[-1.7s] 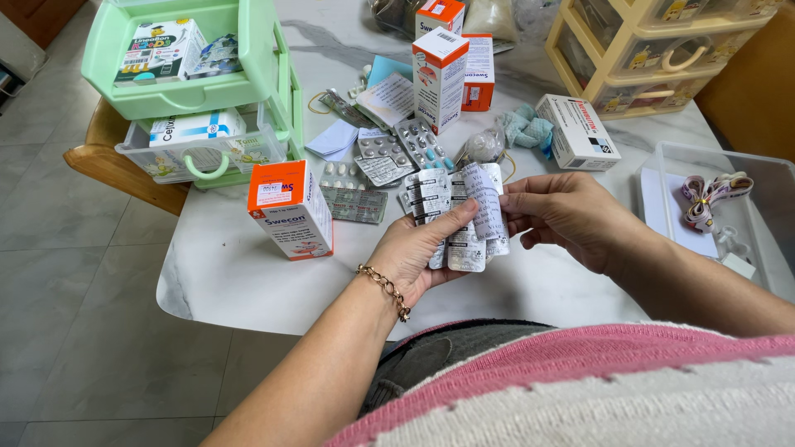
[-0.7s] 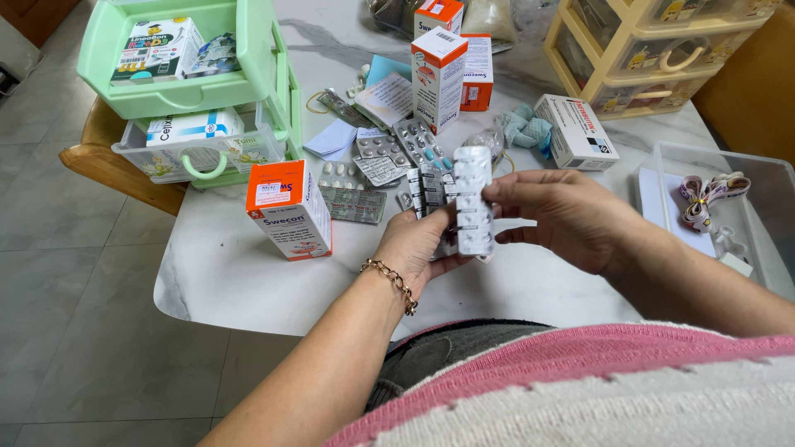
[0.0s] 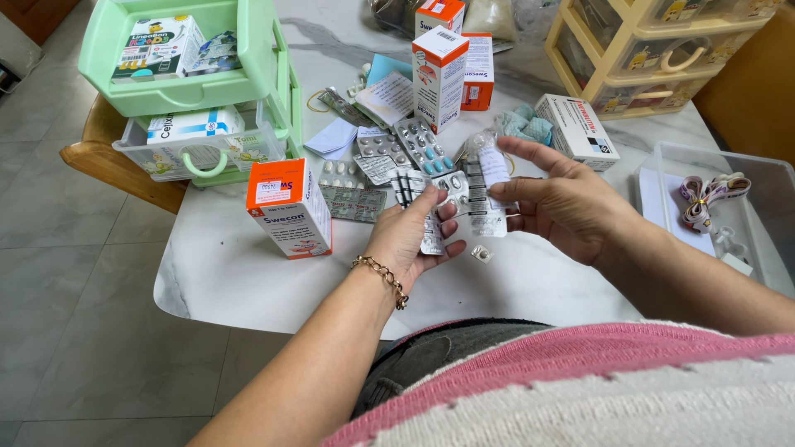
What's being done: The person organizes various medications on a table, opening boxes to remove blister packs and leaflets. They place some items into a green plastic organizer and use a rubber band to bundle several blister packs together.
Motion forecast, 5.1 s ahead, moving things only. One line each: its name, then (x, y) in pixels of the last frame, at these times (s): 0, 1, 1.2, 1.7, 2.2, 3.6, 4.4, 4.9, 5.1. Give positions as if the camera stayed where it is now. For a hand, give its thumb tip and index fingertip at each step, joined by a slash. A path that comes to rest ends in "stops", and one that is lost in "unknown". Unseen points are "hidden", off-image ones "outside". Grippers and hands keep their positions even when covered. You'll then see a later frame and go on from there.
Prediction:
stack of white-pill blister packs with paper slip: (447, 202) (423, 199) (408, 210) (421, 222) (443, 222) (452, 216) (449, 208) stops
small single-pill blister piece: (482, 253) (482, 253) (483, 252) (487, 247) (457, 198) (468, 176) (451, 198) hidden hidden
left hand: (433, 184)/(447, 196) (441, 185)/(451, 189) (432, 203)/(433, 202) (408, 176)/(437, 208) (427, 180)/(455, 199) (474, 201)/(475, 196) (444, 184)/(464, 184) (466, 199)/(485, 181) (469, 194)/(480, 182)
right hand: (501, 183)/(489, 156) (480, 196)/(482, 145) (484, 253)/(490, 235) (487, 248)/(491, 247) (463, 198)/(460, 205) (480, 174)/(474, 176) (468, 203)/(459, 190) stops

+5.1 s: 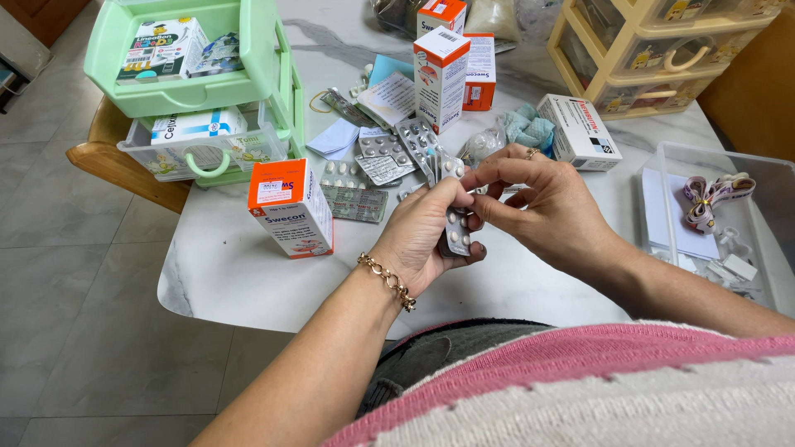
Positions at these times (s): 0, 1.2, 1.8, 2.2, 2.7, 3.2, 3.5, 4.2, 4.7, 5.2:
stack of white-pill blister packs with paper slip: (452, 207) (456, 206) (473, 189) (444, 188) (441, 193) (456, 194) (477, 191) (398, 179) (420, 168) (491, 207)
yellow rubber band: hidden hidden hidden (500, 169) (524, 156) (494, 165) (480, 198) (444, 163) (470, 155) (506, 167)
left hand: (469, 194)/(480, 183) (470, 204)/(475, 197) (477, 193)/(477, 189) (441, 191)/(441, 192) (439, 196)/(435, 199) (453, 200)/(447, 198) (475, 200)/(469, 186) (398, 177)/(399, 178) (420, 164)/(415, 155) (480, 209)/(485, 185)
right hand: (473, 202)/(464, 187) (484, 188)/(469, 186) (492, 177)/(480, 187) (498, 161)/(507, 175) (551, 136)/(553, 137) (501, 195)/(480, 139) (483, 220)/(466, 190) (519, 153)/(519, 168) (556, 89)/(533, 122) (499, 126)/(474, 151)

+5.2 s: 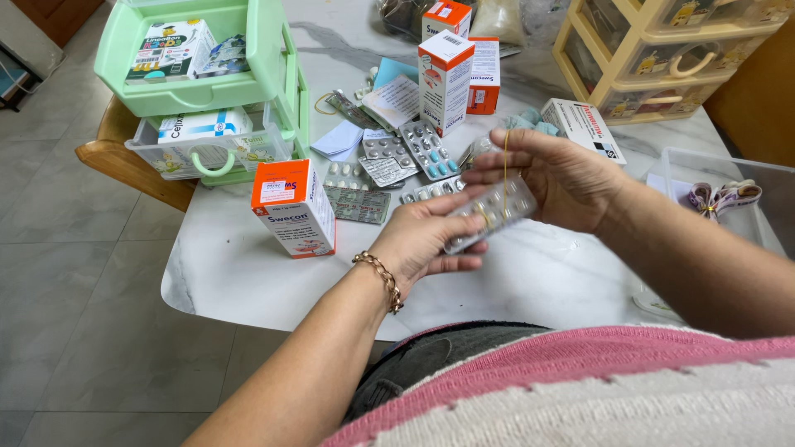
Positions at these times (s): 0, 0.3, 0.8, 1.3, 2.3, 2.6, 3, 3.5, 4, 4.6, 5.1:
stack of white-pill blister packs with paper slip: (491, 214) (501, 207) (460, 168) (455, 163) (441, 150) (435, 160) (412, 145) (441, 150) (460, 118) (510, 192) (496, 183)
yellow rubber band: (506, 174) (503, 204) (465, 168) (463, 165) (458, 160) (447, 164) (417, 145) (522, 125) (499, 113) (511, 172) (506, 172)
left hand: (479, 216)/(485, 191) (489, 218)/(499, 186) (454, 179)/(445, 150) (469, 176)/(465, 138) (436, 161)/(414, 154) (433, 165)/(420, 165) (407, 150)/(406, 154) (440, 154)/(445, 157) (459, 121)/(457, 125) (502, 196)/(500, 174) (488, 185)/(485, 166)
right hand: (498, 133)/(474, 157) (494, 167)/(469, 186) (490, 198)/(486, 207) (476, 156)/(484, 160) (479, 188)/(505, 199) (493, 178)/(492, 198) (530, 186)/(517, 187) (513, 128)/(512, 65) (551, 96)/(552, 78) (513, 140)/(496, 150) (512, 145)/(495, 160)

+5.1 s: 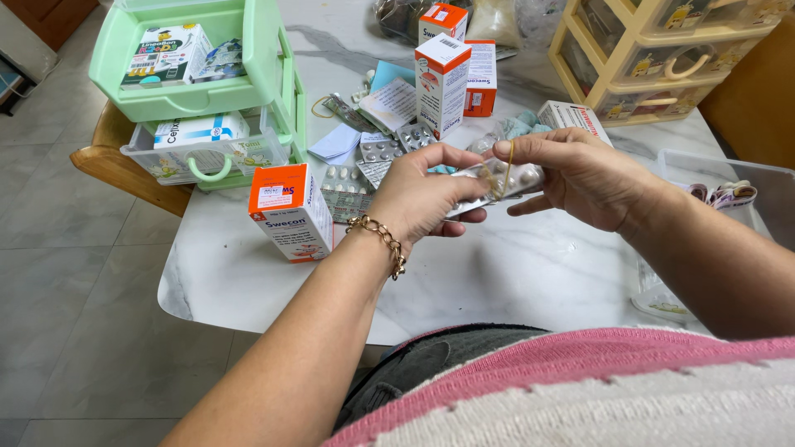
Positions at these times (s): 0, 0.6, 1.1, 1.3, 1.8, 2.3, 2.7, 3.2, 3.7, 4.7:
stack of white-pill blister packs with paper slip: (494, 185) (504, 173) (455, 143) (446, 147) (456, 151) (440, 136) (457, 124) (467, 80) (485, 163) (451, 138)
yellow rubber band: (504, 174) (503, 173) (450, 144) (451, 149) (456, 151) (442, 135) (482, 125) (478, 82) (482, 163) (451, 137)
left hand: (487, 187)/(484, 167) (493, 179)/(491, 157) (445, 148)/(446, 155) (437, 150)/(438, 154) (448, 157)/(452, 156) (433, 138)/(437, 143) (446, 126)/(457, 130) (460, 86)/(469, 81) (476, 174)/(483, 143) (447, 143)/(449, 135)
right hand: (511, 146)/(494, 161) (530, 138)/(499, 153) (466, 209)/(471, 200) (472, 189)/(472, 177) (490, 170)/(490, 176) (492, 172)/(511, 187) (505, 142)/(479, 116) (545, 62)/(535, 53) (527, 108)/(493, 140) (527, 132)/(511, 152)

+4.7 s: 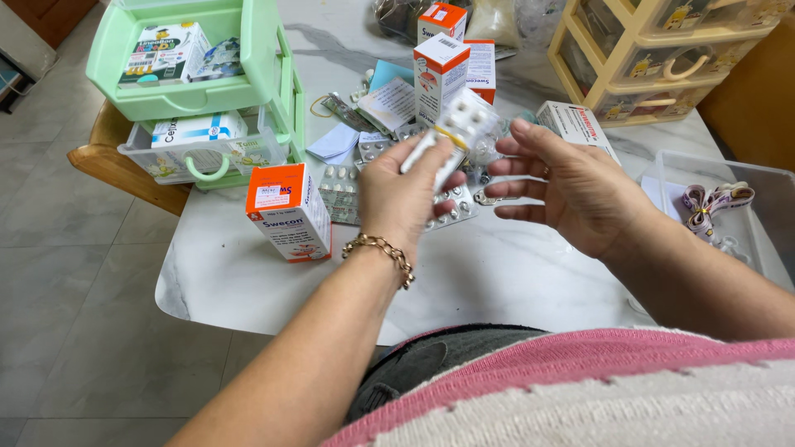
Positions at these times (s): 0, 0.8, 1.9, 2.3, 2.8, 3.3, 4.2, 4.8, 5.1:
stack of white-pill blister packs with paper slip: (451, 138) (489, 168) (490, 179) (504, 203) (522, 214) stops
yellow rubber band: (451, 137) (487, 160) (490, 172) (503, 201) (526, 211) stops
blister pack with blue capsules: (418, 142) (418, 142) (418, 142) (418, 142) (418, 142) (418, 142) (434, 134) (453, 136) (447, 164)
silver blister pack with small round pills: (374, 150) (374, 150) (374, 150) (374, 150) (374, 150) (398, 149) (414, 176) (414, 189) (414, 189)
silver blister pack with black print: (383, 173) (383, 173) (383, 173) (383, 173) (383, 173) (406, 179) (428, 185) (388, 181) (388, 181)
grey foil blister pack with red print: (342, 207) (342, 207) (342, 207) (342, 207) (342, 207) (342, 207) (342, 207) (342, 207) (324, 178)
orange and white Swecon box: (288, 212) (288, 212) (288, 212) (288, 212) (288, 212) (288, 212) (288, 212) (288, 212) (257, 207)
left hand: (446, 143)/(449, 135) (507, 166)/(514, 172) (516, 182)/(510, 191) (494, 229)/(450, 194) (431, 215)/(400, 186) (400, 166)/(373, 139) (416, 193)/(399, 163) (416, 220)/(366, 180) (363, 236)/(328, 203)
right hand: (527, 132)/(511, 152) (512, 131)/(509, 151) (512, 143)/(502, 164) (526, 184)/(516, 182) (521, 184)/(521, 160) (490, 185)/(487, 172) (461, 183)/(463, 155) (494, 147)/(488, 144) (493, 164)/(486, 160)

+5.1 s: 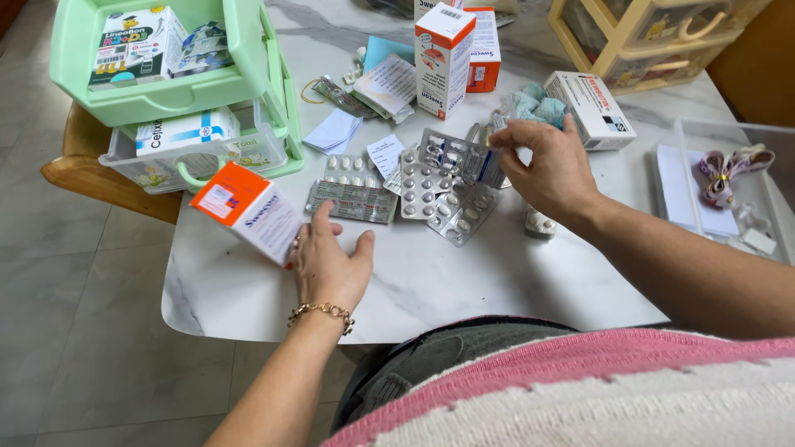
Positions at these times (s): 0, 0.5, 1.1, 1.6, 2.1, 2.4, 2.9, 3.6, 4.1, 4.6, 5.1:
blister pack with blue capsules: (462, 158) (422, 164) (471, 179) stops
silver blister pack with black print: (396, 181) (396, 181) (396, 181) (413, 163) (447, 142) (443, 131) (429, 144) stops
grey foil blister pack with red print: (352, 201) (338, 212) (389, 235) (471, 257) (466, 257) (456, 269) (449, 250) (437, 233) (432, 215) (428, 212) (421, 212)
silver domed blister pack with white paper label: (386, 155) (386, 155) (386, 155) (386, 155) (386, 155) (405, 129) (339, 139) (202, 240) (279, 234) (246, 264) outside
silver blister pack with oval pills: (462, 212) (394, 230) (429, 226) (464, 222) (464, 222) (464, 222) (464, 222) hidden hidden hidden hidden
orange and white Swecon box: (252, 214) (235, 228) stops
left hand: (369, 236)/(328, 202) (347, 226)/(332, 186) (394, 223)/(400, 232) (392, 183)/(396, 189) (429, 178)/(420, 178) (430, 154)/(421, 153) (386, 172)/(380, 159) (376, 187)/(385, 175) (353, 175)/(356, 172) (378, 190)/(388, 192) (351, 187)/(390, 174)
right hand: (504, 151)/(496, 147) (407, 238)/(392, 207) (433, 205)/(433, 216) (490, 225)/(496, 233) (489, 242)/(473, 257) (478, 281)/(458, 251) (477, 263)/(470, 242) (470, 220)/(469, 215) (469, 224)/(469, 221) (469, 220)/(471, 214) (467, 218)/(467, 211)

